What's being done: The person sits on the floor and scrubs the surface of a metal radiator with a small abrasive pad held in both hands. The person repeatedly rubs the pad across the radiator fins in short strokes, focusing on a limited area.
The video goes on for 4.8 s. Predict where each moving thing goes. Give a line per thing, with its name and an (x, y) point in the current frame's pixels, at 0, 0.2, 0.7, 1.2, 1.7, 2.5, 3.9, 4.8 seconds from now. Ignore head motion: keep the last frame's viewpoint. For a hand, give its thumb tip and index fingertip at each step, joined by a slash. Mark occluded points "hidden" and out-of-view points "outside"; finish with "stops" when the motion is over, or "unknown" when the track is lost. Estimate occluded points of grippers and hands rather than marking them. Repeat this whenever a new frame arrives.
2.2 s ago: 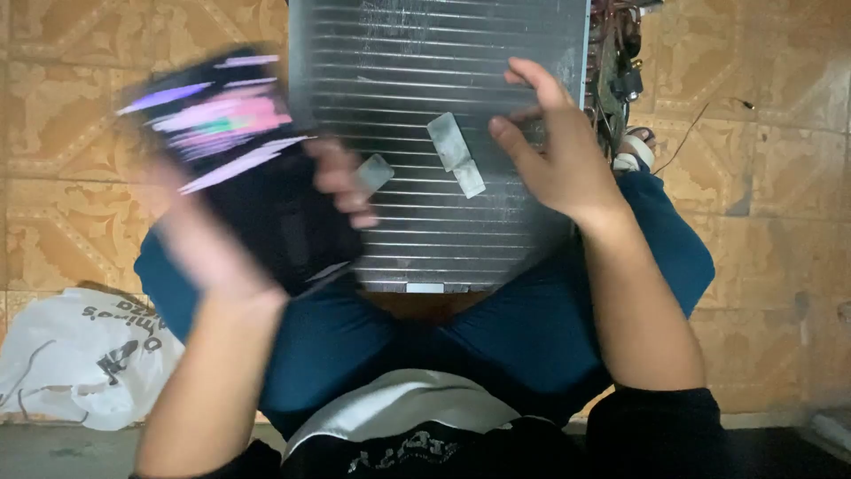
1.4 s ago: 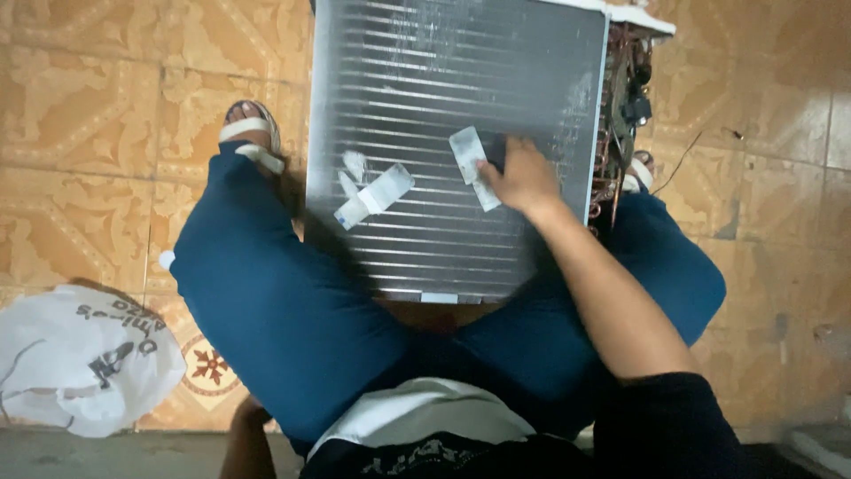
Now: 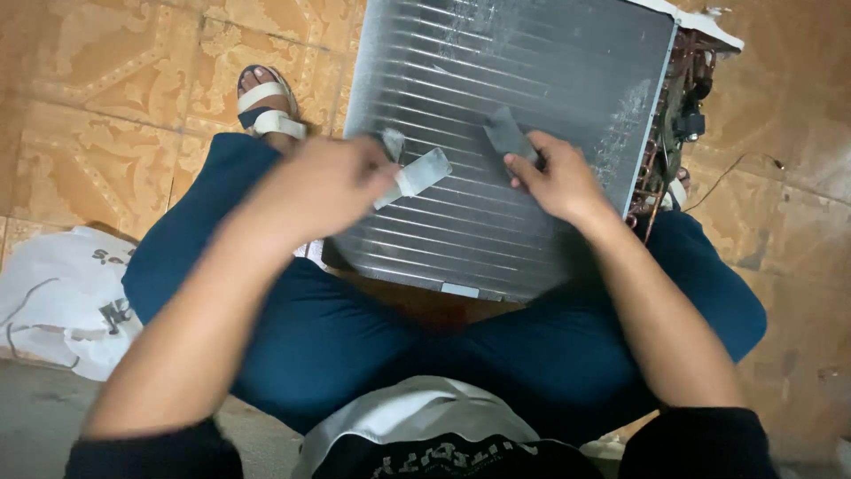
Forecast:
flat gray metal scraper strip: (513, 148) (513, 149) (495, 159) (434, 163) (434, 174) (432, 175) (431, 170) (432, 179)
gray metal scraper strip with blue mark: (410, 180) (407, 175) (383, 152) (347, 156) (360, 158) (358, 167) (358, 165) (351, 174)
left hand: (395, 169)/(378, 175) (415, 203)/(391, 164) (375, 188)/(357, 164) (324, 165)/(321, 181) (349, 167)/(355, 163) (360, 174)/(360, 178) (361, 161)/(367, 177) (355, 177)/(359, 187)
right hand: (513, 155)/(513, 161) (508, 156)/(510, 154) (487, 169)/(494, 166) (419, 145)/(418, 150) (415, 159)/(416, 160) (411, 161)/(414, 166) (412, 156)/(411, 157) (411, 166)/(415, 175)

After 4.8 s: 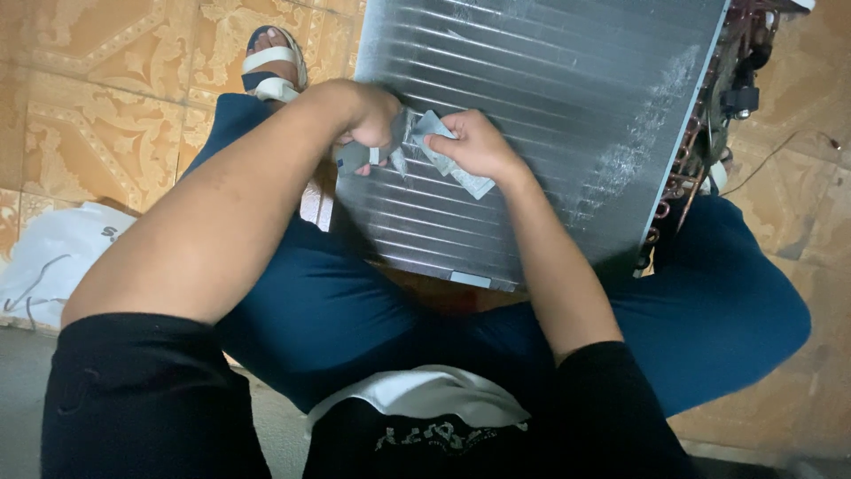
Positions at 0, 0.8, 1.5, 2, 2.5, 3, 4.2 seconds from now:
left hand: (373, 150)/(377, 161) (378, 154)/(391, 158) (385, 156)/(379, 159) (400, 149)/(403, 137) (379, 131)/(387, 131) (378, 139)/(392, 142) (388, 147)/(384, 141)

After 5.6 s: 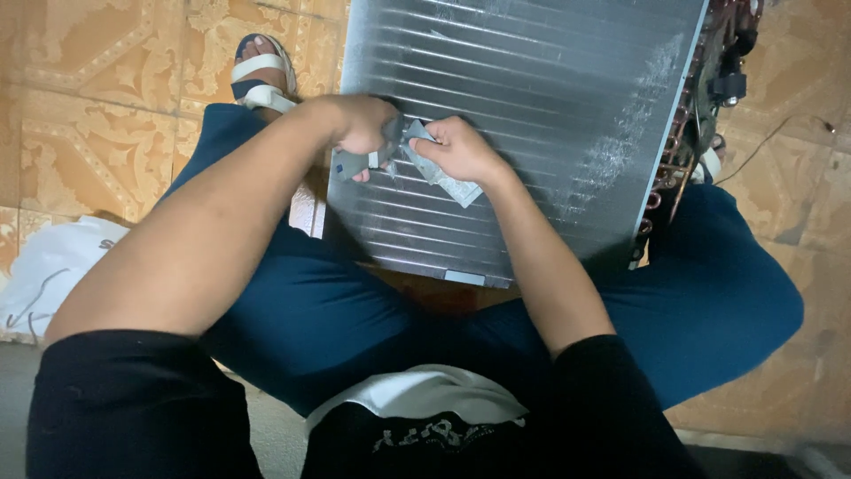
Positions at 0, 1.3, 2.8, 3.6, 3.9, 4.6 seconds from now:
left hand: (389, 157)/(383, 146) (371, 175)/(380, 151) (388, 153)/(386, 142) (364, 150)/(366, 160) (377, 177)/(380, 149) (379, 176)/(381, 149)

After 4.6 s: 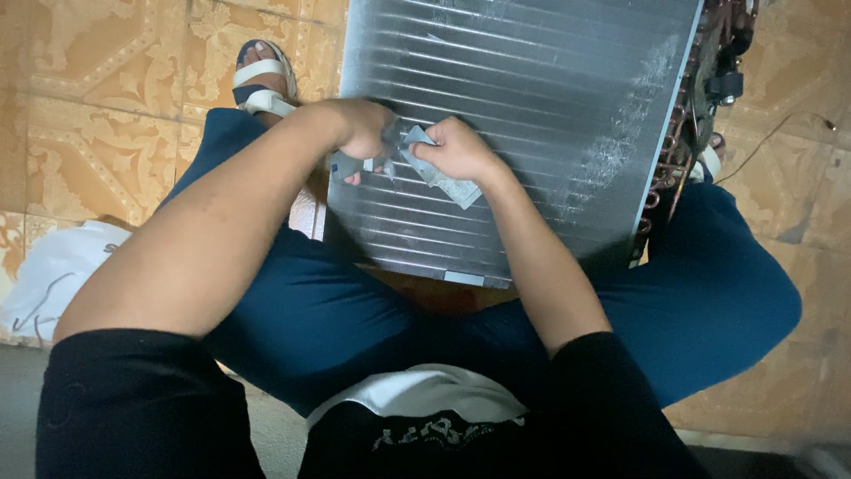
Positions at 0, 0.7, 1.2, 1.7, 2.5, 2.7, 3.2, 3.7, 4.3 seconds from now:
flat gray metal scraper strip: (440, 166) (447, 150) (451, 154) (447, 159) (441, 159) (440, 159) (438, 162) (439, 163) (447, 142)
gray metal scraper strip with blue mark: (363, 157) (367, 135) (357, 140) (365, 153) (368, 151) (367, 153) (367, 154) (368, 153) (367, 127)
left hand: (380, 177)/(383, 151) (377, 133)/(382, 119) (359, 138)/(366, 144) (375, 152)/(377, 162) (380, 157)/(382, 136) (380, 151)/(376, 136) (386, 159)/(379, 144) (384, 156)/(378, 142) (378, 122)/(388, 110)
right hand: (412, 152)/(432, 168) (423, 131)/(424, 140) (430, 134)/(445, 153) (421, 141)/(440, 158) (415, 144)/(429, 157) (416, 145)/(428, 158) (416, 146)/(433, 159) (415, 148)/(434, 162) (426, 119)/(434, 135)

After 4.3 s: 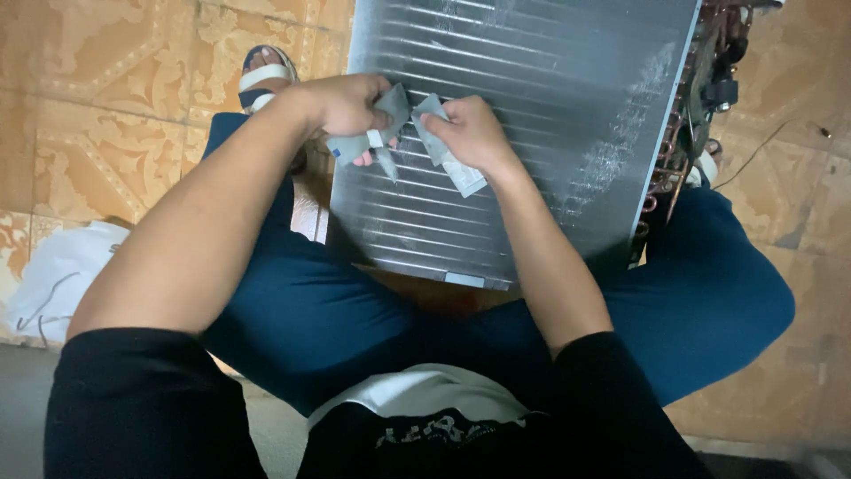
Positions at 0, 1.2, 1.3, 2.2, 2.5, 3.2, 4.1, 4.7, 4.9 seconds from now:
flat gray metal scraper strip: (448, 145) (432, 161) (433, 161) (432, 165) (431, 164) (433, 154) (430, 161) (425, 167) (431, 156)
gray metal scraper strip with blue mark: (370, 130) (358, 151) (359, 151) (358, 154) (358, 155) (358, 132) (359, 155) (362, 157) (367, 139)
left hand: (381, 125)/(391, 113) (371, 141)/(372, 112) (370, 140)/(371, 111) (371, 146)/(373, 125) (368, 149)/(371, 127) (373, 127)/(384, 112) (372, 145)/(376, 132) (379, 165)/(381, 147) (386, 137)/(395, 120)
right hand: (428, 122)/(435, 138) (410, 142)/(422, 150) (410, 142)/(423, 150) (412, 147)/(421, 152) (411, 146)/(424, 152) (415, 132)/(411, 134) (405, 142)/(421, 151) (403, 143)/(422, 154) (415, 132)/(414, 136)

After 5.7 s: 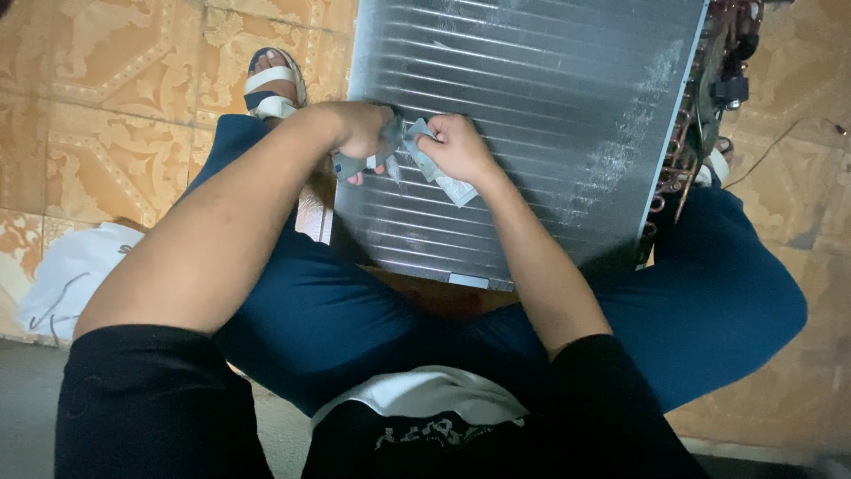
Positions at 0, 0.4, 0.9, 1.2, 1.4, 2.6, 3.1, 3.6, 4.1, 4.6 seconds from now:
flat gray metal scraper strip: (439, 162) (439, 162) (436, 164) (440, 156) (439, 151) stops
gray metal scraper strip with blue mark: (367, 154) (368, 156) (370, 156) (378, 130) (370, 129) (366, 149) stops
left hand: (379, 147)/(381, 131) (381, 159)/(383, 146) (381, 146)/(386, 135) (392, 127)/(403, 115) (387, 122)/(395, 96) (377, 137)/(379, 108) (382, 139)/(386, 111) stops
right hand: (418, 143)/(430, 153) (418, 142)/(432, 153) (415, 144)/(432, 155) (422, 130)/(420, 138) (427, 125)/(429, 135) (424, 127)/(435, 133) (424, 131)/(431, 141) stops

